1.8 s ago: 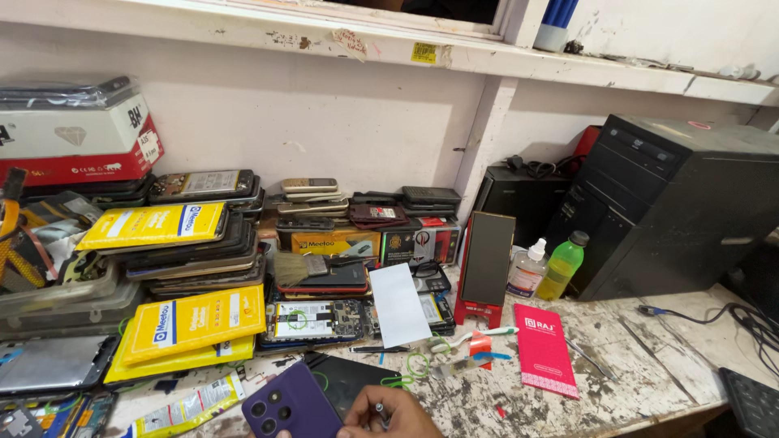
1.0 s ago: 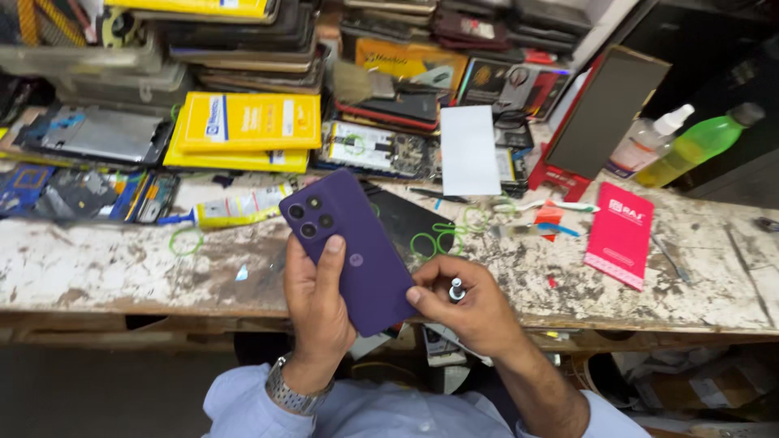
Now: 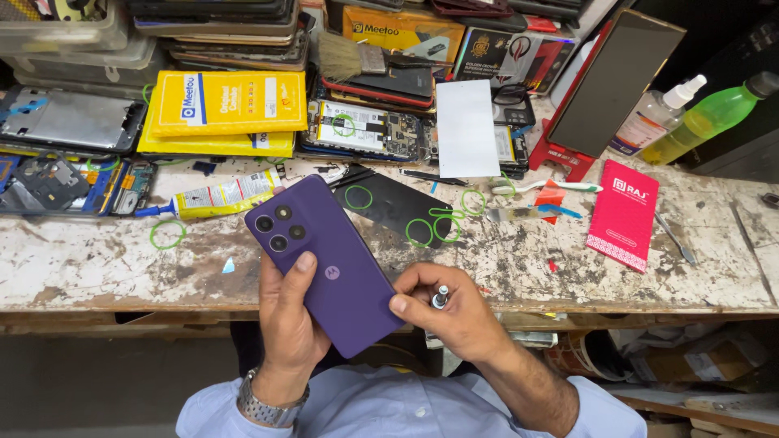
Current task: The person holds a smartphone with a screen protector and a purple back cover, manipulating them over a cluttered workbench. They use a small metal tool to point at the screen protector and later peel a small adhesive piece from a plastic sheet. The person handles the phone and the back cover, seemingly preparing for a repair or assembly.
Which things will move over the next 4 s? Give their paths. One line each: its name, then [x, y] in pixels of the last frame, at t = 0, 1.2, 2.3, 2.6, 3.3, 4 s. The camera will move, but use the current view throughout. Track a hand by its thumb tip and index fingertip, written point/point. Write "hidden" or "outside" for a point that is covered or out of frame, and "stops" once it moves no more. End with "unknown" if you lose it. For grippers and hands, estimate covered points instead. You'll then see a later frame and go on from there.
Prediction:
purple smartphone with printed screen film: [326, 265] [343, 248] [369, 246] [371, 249] [374, 244] [367, 236]
small metal screwdriver tool: [439, 297] [442, 191] stops
left hand: [308, 256]/[294, 203] [349, 232]/[360, 205] [338, 245]/[332, 219] [337, 247]/[334, 222] [333, 243]/[360, 223] [325, 232]/[352, 213]
right hand: [395, 304]/[395, 304] [368, 336]/[372, 255] [424, 270]/[414, 224] [419, 270]/[409, 228] [423, 260]/[428, 219] [404, 283]/[404, 208]

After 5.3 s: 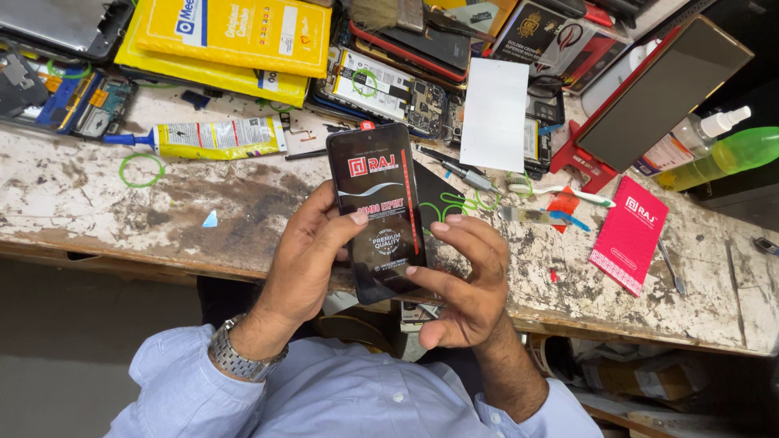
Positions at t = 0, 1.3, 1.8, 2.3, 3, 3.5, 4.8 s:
left hand: [358, 216]/[370, 186] [359, 217]/[370, 192] [353, 211]/[366, 191] [351, 214]/[365, 190] [354, 218]/[367, 197] [351, 225]/[369, 198] [369, 234]/[376, 196]
right hand: [418, 350]/[414, 269] [417, 332]/[417, 258] [405, 358]/[402, 270] [391, 347]/[396, 270] [394, 339]/[395, 249] [402, 340]/[408, 248] [405, 337]/[416, 261]

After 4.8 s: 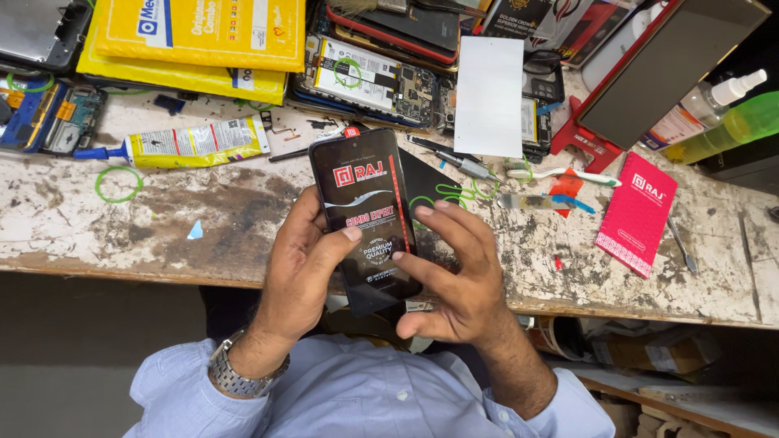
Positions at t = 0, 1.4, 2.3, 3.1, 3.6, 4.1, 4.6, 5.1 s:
purple smartphone with printed screen film: [366, 223] [364, 228] [366, 230] [367, 240] stops
left hand: [352, 232]/[358, 189] [342, 230]/[354, 194] [338, 231]/[355, 194] [306, 216]/[350, 195] [296, 212]/[337, 191] [303, 218]/[342, 198] [307, 218]/[347, 203] [310, 217]/[348, 199]
right hand: [395, 338]/[404, 256] [446, 340]/[439, 267] [417, 346]/[428, 272] [381, 337]/[426, 255] [425, 306]/[413, 230] [425, 269]/[416, 226] [422, 268]/[416, 231] [420, 265]/[427, 234]

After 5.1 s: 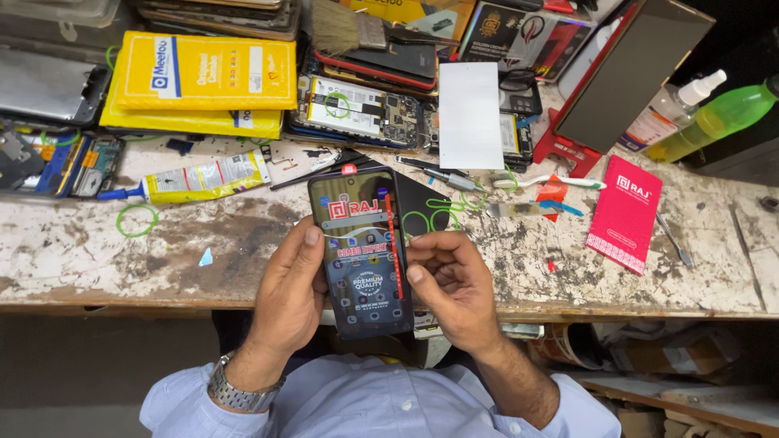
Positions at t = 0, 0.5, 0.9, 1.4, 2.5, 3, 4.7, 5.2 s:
purple smartphone with printed screen film: [360, 253] [364, 251] [362, 252] [364, 252] [368, 254] [364, 252] hidden [340, 241]
left hand: [310, 232]/[345, 215] [315, 231]/[347, 214] [312, 230]/[345, 217] [314, 235]/[341, 217] [322, 236]/[354, 223] [354, 252]/[358, 223] unknown
right hand: [416, 272]/[420, 243] [416, 272]/[413, 247] [413, 272]/[413, 247] [415, 271]/[413, 245] [417, 265]/[424, 238] [411, 265]/[420, 238] [473, 239]/[511, 176] [381, 328]/[393, 268]

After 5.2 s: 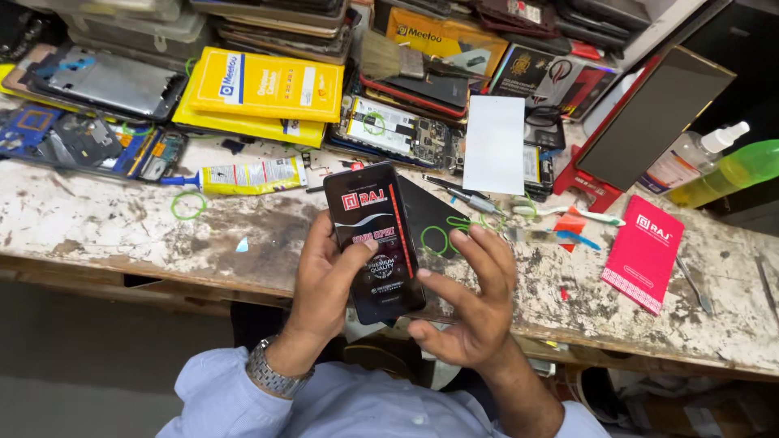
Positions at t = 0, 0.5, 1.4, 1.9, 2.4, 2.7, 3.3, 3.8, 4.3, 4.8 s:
right hand: [406, 327]/[423, 272] [387, 313]/[406, 264] [389, 319]/[409, 259] [393, 318]/[415, 263] [385, 310]/[411, 259] [391, 303]/[420, 245] [398, 324]/[417, 274] [424, 325]/[440, 267] [428, 326]/[475, 261] [425, 326]/[464, 254]

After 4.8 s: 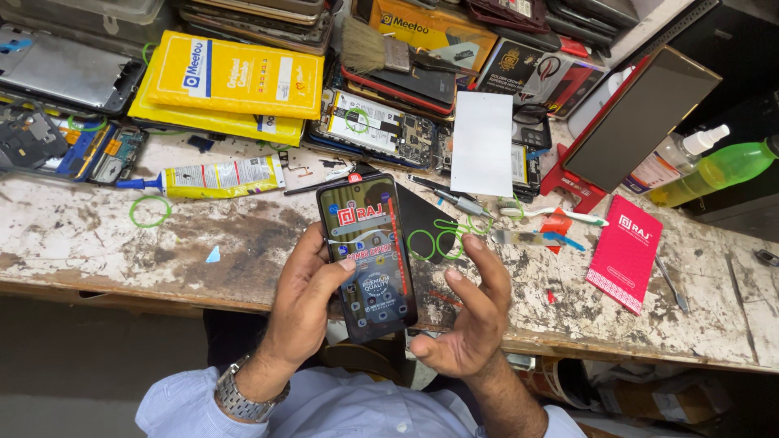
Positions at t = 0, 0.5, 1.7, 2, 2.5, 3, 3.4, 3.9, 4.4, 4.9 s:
purple smartphone with printed screen film: [366, 258] [369, 260] [383, 271] [381, 270] [380, 271] [381, 272] [376, 276] [365, 242] [379, 258] [389, 266]
left hand: [348, 261]/[358, 223] [349, 262]/[362, 228] [359, 265]/[378, 238] [358, 267]/[375, 237] [367, 288]/[372, 232] [366, 290]/[372, 237] [348, 253]/[361, 228] [338, 240]/[351, 211] [348, 256]/[359, 222] [354, 258]/[373, 221]
right hand: [412, 349]/[451, 272] [408, 349]/[436, 269] [433, 353]/[438, 271] [436, 415]/[572, 362] [442, 392]/[537, 330] [466, 426]/[557, 362] [463, 335]/[494, 292] [416, 269]/[420, 235] [421, 277]/[423, 245] [431, 286]/[434, 254]

